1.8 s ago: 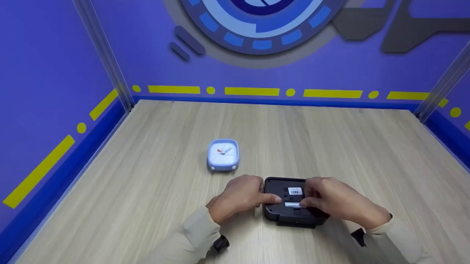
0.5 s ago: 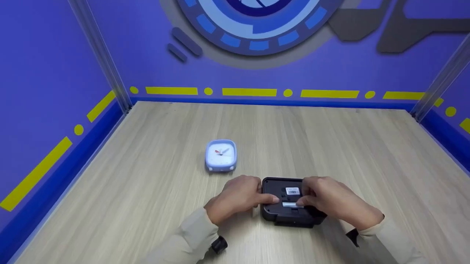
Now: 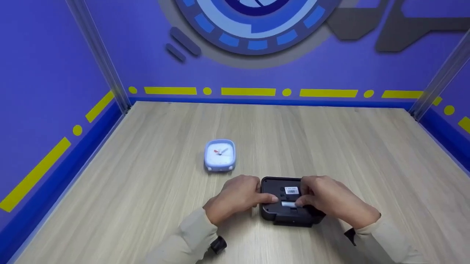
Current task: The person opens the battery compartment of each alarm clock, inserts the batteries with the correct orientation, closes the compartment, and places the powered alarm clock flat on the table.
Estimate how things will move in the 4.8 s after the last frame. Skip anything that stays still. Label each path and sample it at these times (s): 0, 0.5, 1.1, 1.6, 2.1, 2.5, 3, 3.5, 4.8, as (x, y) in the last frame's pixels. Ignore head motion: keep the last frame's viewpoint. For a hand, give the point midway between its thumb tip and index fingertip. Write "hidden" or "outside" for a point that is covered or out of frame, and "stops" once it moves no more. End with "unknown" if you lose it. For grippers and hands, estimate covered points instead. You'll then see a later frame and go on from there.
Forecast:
right hand: (301, 203) (303, 203) (294, 199) (295, 200) (295, 202) (296, 201) (302, 197) (313, 188) (317, 188)

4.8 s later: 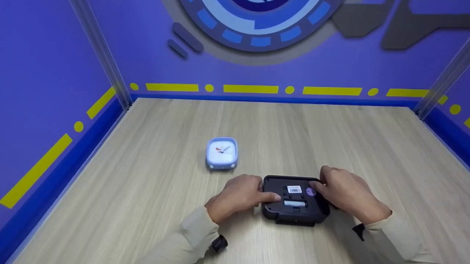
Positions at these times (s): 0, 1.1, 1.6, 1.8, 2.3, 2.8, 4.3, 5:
right hand: (320, 187) (319, 186) (319, 187) (320, 186) (322, 186) (326, 184) (336, 202) (333, 199)

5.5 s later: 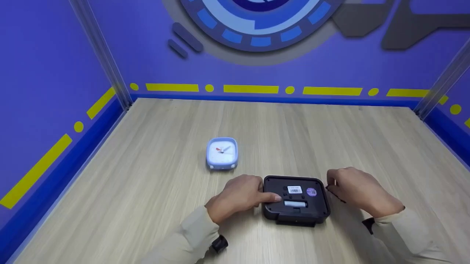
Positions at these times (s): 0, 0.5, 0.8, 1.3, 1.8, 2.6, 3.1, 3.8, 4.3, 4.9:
black battery cover: (337, 197) (334, 197) (336, 196) (332, 182) (330, 178) (320, 186) (317, 187) stops
right hand: (333, 191) (335, 199) (339, 198) (337, 189) (336, 186) (326, 190) (323, 191) stops

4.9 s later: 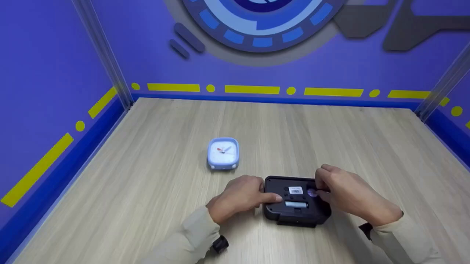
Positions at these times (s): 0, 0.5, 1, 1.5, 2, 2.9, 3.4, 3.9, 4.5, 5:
black battery cover: (315, 188) (315, 188) (311, 191) (301, 198) (296, 203) (292, 203) stops
right hand: (322, 193) (322, 193) (318, 195) (311, 202) (306, 209) (301, 210) (299, 210) (300, 206) (299, 208) (302, 211)

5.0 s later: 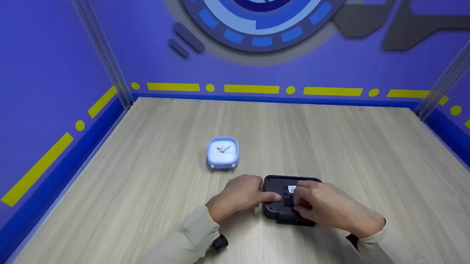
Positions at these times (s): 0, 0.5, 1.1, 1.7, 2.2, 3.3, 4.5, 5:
right hand: (301, 210) (302, 210) (302, 210) (299, 207) (301, 204) (300, 204) (302, 200) (321, 186)

